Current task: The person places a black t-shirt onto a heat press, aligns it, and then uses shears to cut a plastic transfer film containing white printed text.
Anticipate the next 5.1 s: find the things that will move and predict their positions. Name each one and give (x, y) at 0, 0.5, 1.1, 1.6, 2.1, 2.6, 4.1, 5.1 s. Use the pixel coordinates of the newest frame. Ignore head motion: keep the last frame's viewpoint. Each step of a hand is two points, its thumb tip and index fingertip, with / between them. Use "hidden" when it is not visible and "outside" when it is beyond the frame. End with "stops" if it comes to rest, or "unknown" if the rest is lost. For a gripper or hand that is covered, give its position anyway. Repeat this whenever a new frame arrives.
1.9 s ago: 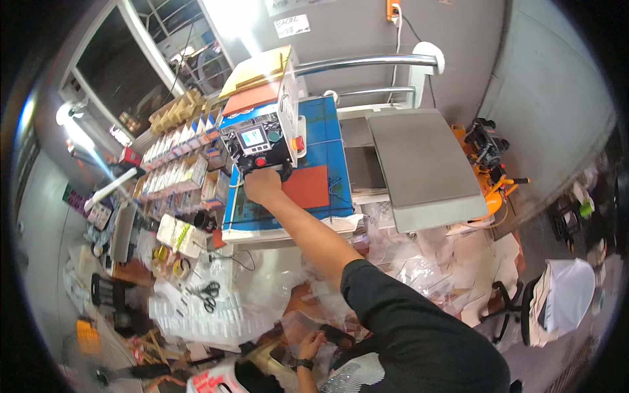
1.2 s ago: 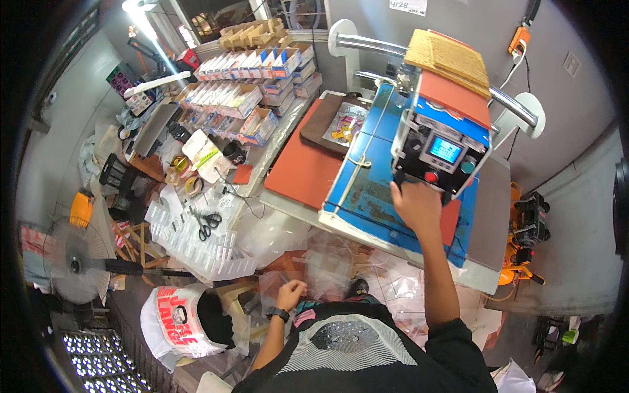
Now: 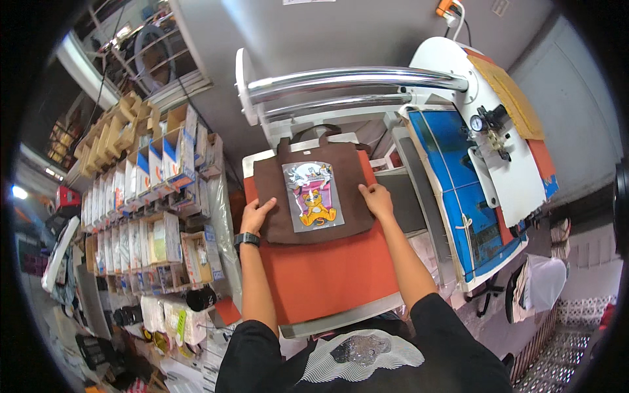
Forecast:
brown tote bag with cartoon print: (313, 195) (349, 229) (350, 232) (362, 179) (292, 272) (285, 277) (488, 333) (524, 301)
left hand: (274, 200)/(270, 199) (252, 235)/(242, 210) (291, 233)/(286, 209) (223, 188)/(235, 171) (253, 263)/(249, 249) (231, 281)/(231, 266) (513, 315)/(519, 302) (485, 320)/(483, 322)
right hand: (360, 187)/(369, 191) (399, 218)/(402, 219) (387, 213)/(394, 213) (453, 215)/(464, 218) (539, 218)/(539, 224) (527, 210)/(530, 208) (500, 358)/(500, 354) (457, 370)/(452, 370)

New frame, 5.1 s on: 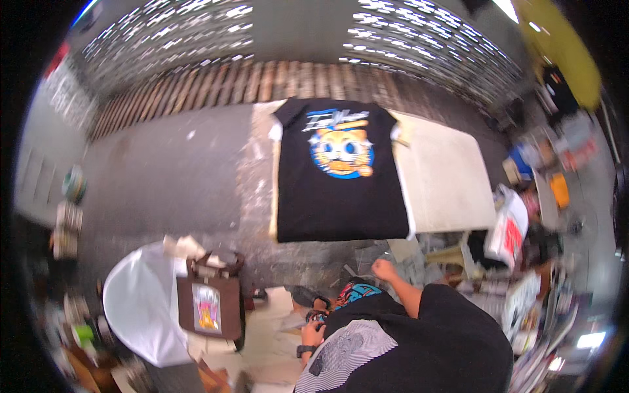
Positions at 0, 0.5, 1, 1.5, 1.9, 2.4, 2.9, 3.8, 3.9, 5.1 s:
stack of transfer films with red lettering: (508, 232) (508, 232) (508, 232) (506, 244) (514, 233) (530, 228) (536, 257) (528, 291) (525, 293) (507, 299)
left hand: (324, 327)/(322, 322) (280, 288)/(279, 285) (416, 266)/(413, 264) (473, 235)/(470, 238) (490, 219)/(484, 226) (486, 221)/(483, 225) (491, 219)/(490, 223) (528, 259)/(528, 260) (524, 265)/(524, 266) (499, 275)/(495, 280)
right hand: (371, 266)/(373, 266) (384, 324)/(384, 324) (445, 290)/(442, 293) (493, 262)/(489, 268) (502, 252)/(499, 253) (538, 240)/(538, 241) (560, 272)/(558, 274) (530, 319)/(529, 318) (524, 321)/(523, 320) (495, 338)/(489, 337)

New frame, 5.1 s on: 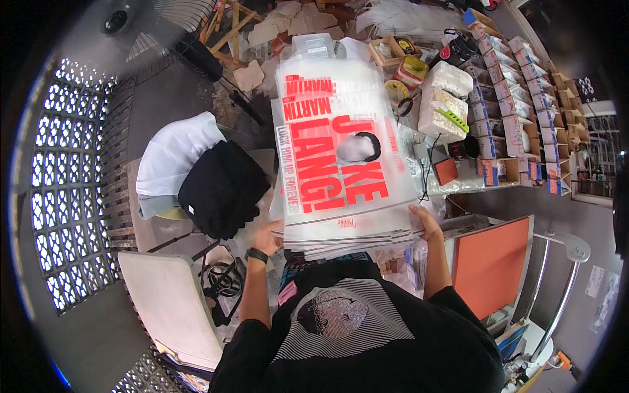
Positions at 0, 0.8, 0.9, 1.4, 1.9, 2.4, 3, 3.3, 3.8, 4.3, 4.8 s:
stack of transfer films with red lettering: (339, 157) (342, 137) stops
plain black t-shirt: (223, 189) (172, 202) (162, 204) (129, 238) outside outside outside outside outside (376, 392) (494, 297)
left hand: (275, 222)/(286, 219) (221, 220)/(205, 206) (222, 220)/(209, 205) (181, 237)/(200, 227) (275, 334)/(275, 317) (318, 341)/(324, 338) outside (377, 346)/(386, 333) (383, 310)/(385, 313) (388, 323)/(380, 288) (557, 233)/(554, 220)
right hand: (408, 206)/(403, 205) (243, 201)/(245, 197) (228, 186)/(235, 179) (200, 235)/(205, 216) (310, 342)/(318, 335) (325, 367)/(337, 365) outside outside outside outside (518, 347)/(511, 350)

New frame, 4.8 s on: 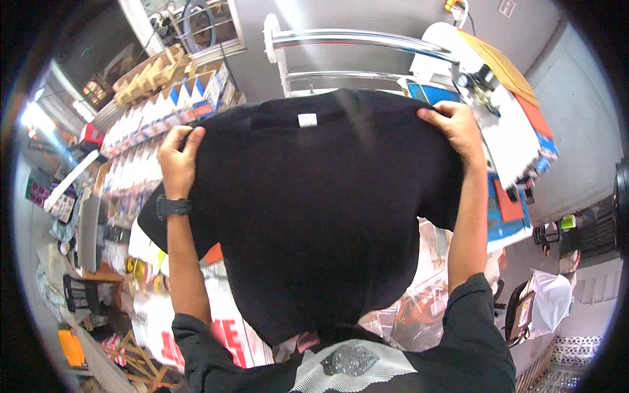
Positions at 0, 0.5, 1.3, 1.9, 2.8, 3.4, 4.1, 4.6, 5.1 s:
plain black t-shirt: (314, 206) (317, 201) (322, 231) (327, 258) (323, 217) (318, 224) (307, 188) (323, 211) (323, 215)
small orange silicone pad: (212, 254) (212, 254) (212, 254) (212, 254) (212, 254) (212, 254) (260, 248) (312, 149) (311, 164)
left hand: (200, 131)/(193, 138) (226, 205)/(234, 206) (242, 305)/(249, 309) (258, 328)/(259, 329) (260, 175)/(254, 171) (234, 202)/(234, 206) (246, 222)/(241, 212) (303, 165)/(302, 159) (301, 164)/(297, 161)
right hand: (416, 116)/(426, 124) (406, 197)/(405, 197) (417, 296)/(411, 299) (406, 319)/(406, 323) (368, 161)/(374, 155) (394, 168)/(399, 172) (253, 219)/(240, 205) (314, 136)/(313, 135) (321, 166)/(317, 160)

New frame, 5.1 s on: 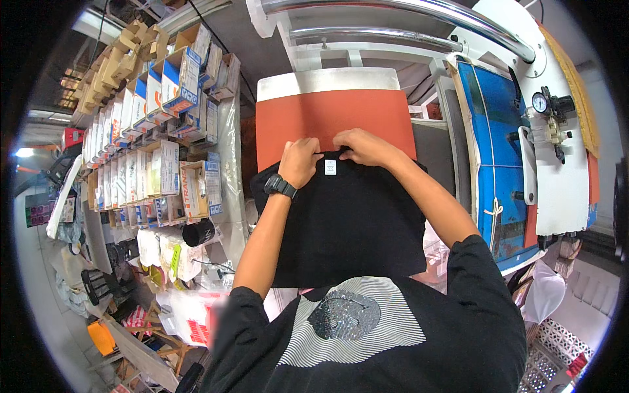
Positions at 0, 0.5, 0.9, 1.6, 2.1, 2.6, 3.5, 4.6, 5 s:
plain black t-shirt: (346, 221) (345, 224) (340, 220) (343, 223) (359, 204) (306, 222) stops
long cardboard organizer with transfer labels: (157, 208) (157, 208) (157, 208) (157, 208) (157, 208) (157, 208) (175, 198) (173, 196) (174, 203)
left hand: (320, 154)/(314, 152) (322, 161)/(322, 152) (323, 171)/(322, 160) (323, 193)/(321, 153) (344, 159)/(337, 150) (230, 242)/(224, 235) (124, 204)/(125, 202) (120, 214)/(123, 212) (115, 223)/(123, 219)
right hand: (344, 158)/(340, 150) (346, 158)/(341, 150) (354, 171)/(349, 162) (357, 187)/(345, 155) (367, 171)/(357, 142) (285, 169)/(290, 150) (253, 185)/(252, 181) (194, 167)/(206, 164) (186, 170)/(193, 171)

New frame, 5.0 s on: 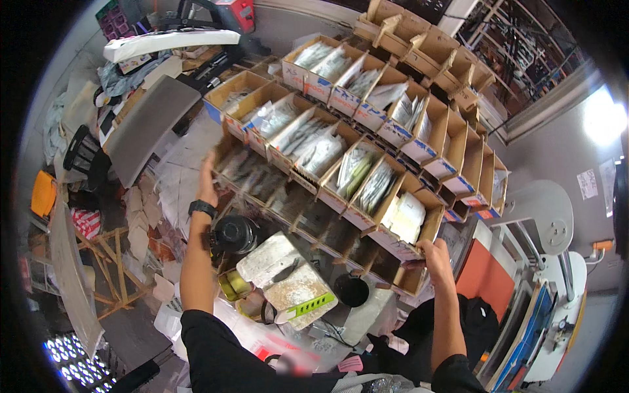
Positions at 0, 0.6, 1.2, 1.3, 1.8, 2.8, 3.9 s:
long cardboard organizer with transfer labels: (307, 218) (278, 199) (210, 164) (193, 163) (112, 211) (392, 206) (365, 192)
long cardboard organizer with white and yellowish labels: (326, 157) (333, 161) (327, 158) (328, 157) (334, 182) (332, 213) (332, 213)
left hand: (214, 158)/(220, 161) (172, 156)/(182, 154) (100, 179)/(108, 173) (91, 190)/(97, 185) (60, 260)/(64, 255) (241, 122)/(245, 124) (271, 141)/(287, 117)
right hand: (420, 243)/(415, 245) (428, 247)/(426, 248) (435, 253)/(422, 255) (433, 253)/(422, 255) (429, 258)/(423, 256) (485, 300)/(478, 285) (471, 301)/(471, 294)

